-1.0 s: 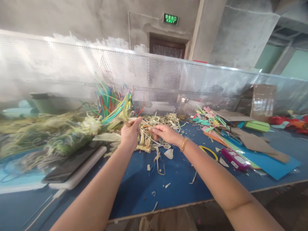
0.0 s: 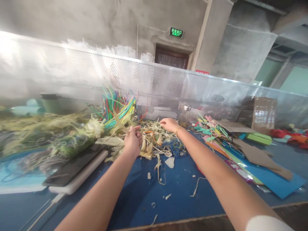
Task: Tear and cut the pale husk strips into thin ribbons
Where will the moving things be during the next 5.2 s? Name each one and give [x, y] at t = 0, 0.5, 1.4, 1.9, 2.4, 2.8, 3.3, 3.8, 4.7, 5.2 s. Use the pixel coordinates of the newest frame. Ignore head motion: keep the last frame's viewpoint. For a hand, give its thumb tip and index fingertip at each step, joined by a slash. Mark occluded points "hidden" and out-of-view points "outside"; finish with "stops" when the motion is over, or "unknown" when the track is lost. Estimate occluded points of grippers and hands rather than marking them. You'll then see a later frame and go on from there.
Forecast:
yellow-green husk strips: [120, 124] [120, 122] [115, 125] [115, 124] [131, 123] [122, 122] [133, 125] [113, 119] [138, 122] [138, 124]
left hand: [134, 127]/[140, 127] [135, 126]/[140, 126] [130, 126]/[135, 126] [131, 125]/[136, 127] [147, 128]/[145, 130] [139, 125]/[137, 126] [149, 131]/[143, 135] [127, 121]/[130, 125] [148, 131]/[145, 136] [149, 132]/[147, 136]
right hand: [161, 126]/[159, 124] [166, 136]/[164, 134] [157, 133]/[151, 133] [154, 133]/[153, 133] [145, 131]/[146, 136] [152, 138]/[152, 142] [164, 132]/[171, 136] [140, 137]/[138, 136] [163, 112]/[164, 112] [150, 120]/[149, 122]

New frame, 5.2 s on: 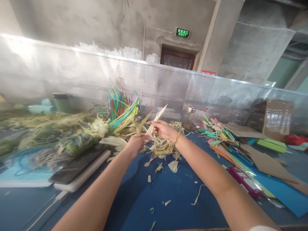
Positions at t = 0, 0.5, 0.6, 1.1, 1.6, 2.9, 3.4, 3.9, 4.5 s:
yellow-green husk strips: [141, 125] [131, 123] [138, 124] [142, 125] [128, 123] [131, 123] [123, 123] [105, 122] [128, 123]
pointed cream husk strip: [155, 121] [163, 119] [159, 122] [156, 124] [137, 118] hidden hidden hidden hidden
left hand: [151, 134]/[149, 138] [144, 128]/[143, 131] [149, 131]/[148, 133] [148, 134]/[147, 138] [139, 128]/[140, 131] [144, 126]/[143, 126] [137, 124]/[136, 126] [125, 120]/[123, 127] [144, 127]/[139, 128]
right hand: [152, 122]/[151, 123] [160, 115]/[159, 119] [156, 118]/[156, 122] [161, 113]/[160, 117] [163, 115]/[163, 114] [152, 110]/[152, 112] [146, 130]/[144, 126] [146, 129]/[144, 128] [153, 118]/[153, 117]

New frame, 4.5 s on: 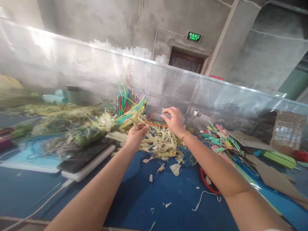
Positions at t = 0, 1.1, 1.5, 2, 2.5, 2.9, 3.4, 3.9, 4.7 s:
yellow-green husk strips: [136, 121] [146, 126] [150, 128] [155, 131] [153, 132] [158, 134] [161, 138] [158, 135] [156, 135]
left hand: [151, 126]/[146, 127] [157, 132]/[153, 136] [159, 134]/[155, 139] [160, 135]/[157, 137] [160, 137]/[156, 136] [162, 139]/[158, 137] [158, 141]/[159, 141] stops
right hand: [160, 117]/[160, 116] [156, 134]/[158, 136] [158, 135]/[159, 137] [161, 134]/[161, 135] [162, 137]/[162, 138] [163, 139]/[162, 141] stops

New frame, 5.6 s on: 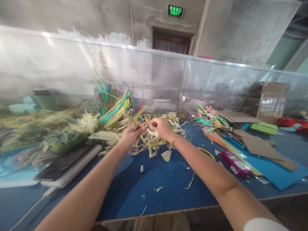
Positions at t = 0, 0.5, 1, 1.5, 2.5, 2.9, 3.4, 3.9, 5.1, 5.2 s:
yellow-green husk strips: [138, 121] [140, 125] [138, 130] [142, 130] [140, 126] [139, 125] [139, 125] [141, 124] [134, 121] [135, 121]
left hand: [146, 128]/[145, 131] [147, 129]/[143, 133] [149, 129]/[144, 135] [151, 132]/[144, 139] [145, 131]/[145, 130] [146, 131]/[145, 132] [145, 130]/[146, 131] [149, 131]/[147, 132] [143, 125]/[142, 126] [145, 126]/[142, 127]
right hand: [151, 127]/[151, 129] [150, 129]/[151, 130] [150, 127]/[151, 130] [151, 130]/[153, 131] [148, 129]/[148, 126] [150, 129]/[148, 128] [149, 124]/[150, 122] [145, 123]/[145, 124] [146, 127]/[148, 127] [147, 127]/[147, 128]

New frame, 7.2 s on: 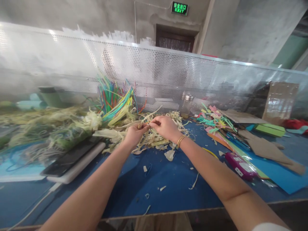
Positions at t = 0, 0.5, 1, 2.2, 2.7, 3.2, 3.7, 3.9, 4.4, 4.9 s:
yellow-green husk strips: [143, 122] [140, 120] [150, 129] [157, 134] [157, 130] [154, 129] [156, 130] [156, 131] [157, 127] [155, 129]
left hand: [152, 126]/[148, 129] [151, 126]/[148, 125] [154, 130]/[150, 133] [158, 137]/[156, 139] [158, 133]/[156, 134] [160, 133]/[156, 134] [160, 135]/[154, 135] [160, 136]/[154, 136] [157, 132]/[155, 133] [158, 132]/[153, 136]
right hand: [151, 125]/[152, 126] [153, 128]/[154, 132] [156, 135]/[155, 136] [163, 137]/[163, 139] [164, 139]/[164, 139] [163, 135]/[162, 137] [163, 134]/[163, 135] [163, 136]/[163, 138] [165, 134]/[163, 134] [164, 136]/[162, 135]

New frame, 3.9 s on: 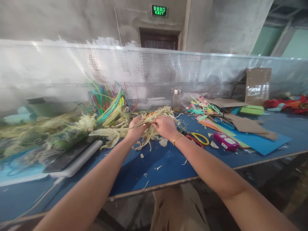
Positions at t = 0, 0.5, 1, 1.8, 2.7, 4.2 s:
yellow-green husk strips: [147, 121] [148, 117] [146, 120] [142, 121] [134, 111] [128, 117]
left hand: [151, 125]/[146, 126] [148, 122]/[146, 123] [149, 122]/[145, 126] [154, 126]/[152, 126] [140, 119]/[137, 118] [141, 121]/[137, 119]
right hand: [154, 125]/[154, 127] [156, 123]/[155, 123] [155, 124]/[153, 124] [155, 124]/[154, 124] [171, 111]/[173, 111] [157, 127]/[161, 129]

